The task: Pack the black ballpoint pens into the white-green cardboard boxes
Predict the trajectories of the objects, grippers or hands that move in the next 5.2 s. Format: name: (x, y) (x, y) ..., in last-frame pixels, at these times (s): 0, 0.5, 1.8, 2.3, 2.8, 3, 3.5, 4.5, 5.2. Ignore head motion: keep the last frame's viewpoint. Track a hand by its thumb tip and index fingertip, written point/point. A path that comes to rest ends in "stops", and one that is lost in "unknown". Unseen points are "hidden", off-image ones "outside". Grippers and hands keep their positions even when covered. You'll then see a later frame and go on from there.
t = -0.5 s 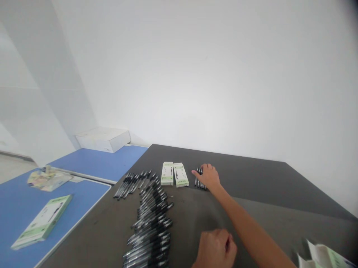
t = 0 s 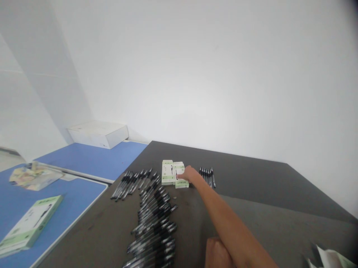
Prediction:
white-green cardboard pen box: (180, 174) (183, 171) (197, 205) (198, 204) (202, 204) (206, 206) (231, 228) (239, 233) (257, 258)
bunch of black ballpoint pens: (207, 178) (207, 178) (204, 179) (208, 178) (222, 175) (229, 174) outside outside outside
left hand: (242, 254)/(243, 263) (234, 243)/(235, 254) (207, 217)/(189, 202) (210, 216)/(192, 202) (212, 218)/(196, 201) (215, 220)/(202, 205) (228, 238)/(218, 216) (231, 242)/(224, 220) outside/(243, 240)
right hand: (179, 174)/(182, 172) (181, 166)/(182, 166) (204, 174)/(208, 171) (201, 174)/(203, 171) unknown

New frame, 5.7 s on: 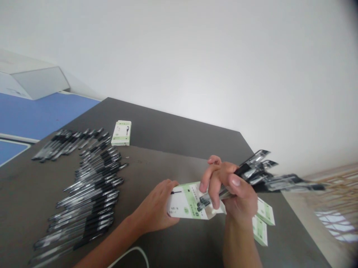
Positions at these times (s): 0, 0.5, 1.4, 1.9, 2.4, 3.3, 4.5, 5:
white-green cardboard pen box: (187, 201) (184, 189) (174, 186) (174, 186) (172, 188) (162, 198) (175, 193) (185, 206)
bunch of black ballpoint pens: (255, 181) (256, 177) (252, 183) (231, 178) (200, 167) (163, 199) (178, 192) (189, 195)
left hand: (173, 211)/(180, 190) (169, 198)/(172, 181) (169, 188)/(162, 176) (178, 197)/(164, 176) (176, 199)/(166, 182) (175, 203)/(166, 189) (181, 209)/(173, 189) (190, 261)/(182, 228)
right hand: (226, 175)/(224, 199) (228, 160)/(222, 178) (233, 162)/(219, 175) (205, 162)/(187, 173) (176, 165)/(176, 168) (238, 234)/(211, 193) (172, 206)/(176, 195) (187, 209)/(186, 193)

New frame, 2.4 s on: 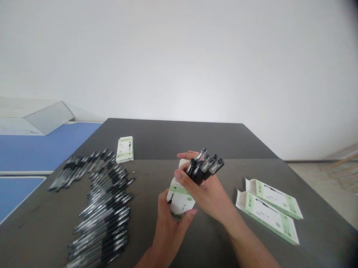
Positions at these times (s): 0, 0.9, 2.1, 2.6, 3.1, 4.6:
white-green cardboard pen box: (181, 195) (172, 208) (182, 202) (197, 213) (199, 221) (188, 240)
bunch of black ballpoint pens: (201, 170) (173, 209) (184, 200) (199, 200) (203, 205) hidden
left hand: (187, 207)/(174, 190) (186, 211)/(174, 198) (192, 217)/(181, 197) outside/(198, 237) unknown
right hand: (177, 172)/(178, 175) (242, 243)/(206, 200) (177, 217)/(181, 204) (200, 216)/(196, 198) (202, 206)/(208, 179) (196, 204)/(186, 192)

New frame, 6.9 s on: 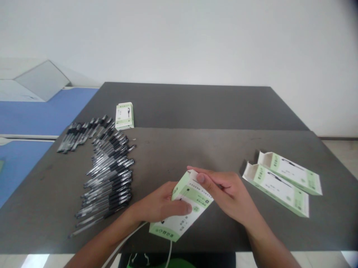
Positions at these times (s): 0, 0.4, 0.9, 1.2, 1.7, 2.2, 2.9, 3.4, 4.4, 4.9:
white-green cardboard pen box: (182, 207) (180, 209) (176, 211) (178, 209) (176, 211) (173, 210) (187, 203) (185, 201) (186, 200) (189, 196)
left hand: (195, 212)/(196, 212) (192, 214)/(195, 211) (189, 215)/(196, 210) (191, 215)/(194, 210) (192, 213)/(196, 212) (190, 210)/(194, 209) (195, 219)/(199, 213) (201, 220)/(207, 211) (198, 207)/(204, 206) (200, 205)/(202, 199)
right hand: (197, 179)/(186, 174) (200, 185)/(189, 172) (192, 195)/(188, 166) (198, 183)/(186, 174) (199, 182)/(187, 172) (200, 191)/(191, 166) (198, 213)/(200, 178) (196, 212)/(193, 186) (201, 187)/(196, 174) (203, 186)/(198, 176)

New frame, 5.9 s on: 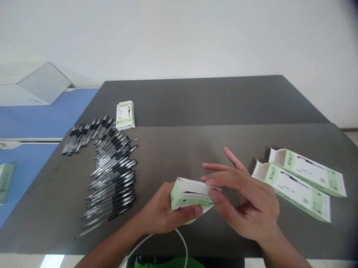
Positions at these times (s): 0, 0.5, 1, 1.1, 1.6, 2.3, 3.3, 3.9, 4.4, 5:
white-green cardboard pen box: (192, 199) (192, 201) (192, 206) (190, 208) (183, 211) (183, 215) (185, 209) (192, 203) (186, 213) (191, 195)
left hand: (204, 211)/(202, 204) (206, 213)/(199, 210) (207, 218)/(199, 215) (207, 218)/(198, 217) (207, 221)/(200, 220) (203, 222)/(201, 217) (199, 213)/(199, 211) (198, 216)/(194, 213) (197, 221)/(201, 209) (197, 208)/(192, 199)
right hand: (210, 191)/(204, 186) (204, 193)/(192, 177) (207, 195)/(194, 181) (207, 195)/(195, 182) (205, 200)/(188, 182) (211, 189)/(199, 175) (209, 187)/(200, 176) (200, 195)/(190, 175) (203, 189)/(192, 179) (205, 188)/(200, 175)

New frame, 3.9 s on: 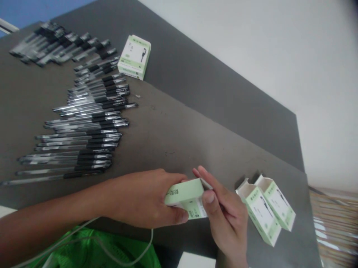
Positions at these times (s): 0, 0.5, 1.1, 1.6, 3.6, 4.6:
white-green cardboard pen box: (186, 200) (175, 209) (186, 191) (185, 193) (181, 225) hidden
left hand: (187, 217)/(181, 210) (186, 223)/(189, 208) (188, 208)/(181, 194) (185, 213)/(181, 197) (194, 239)/(196, 221) unknown
right hand: (198, 196)/(199, 171) (204, 191)/(197, 176) (205, 190)/(211, 177) (209, 195)/(209, 189) outside/(172, 248) unknown

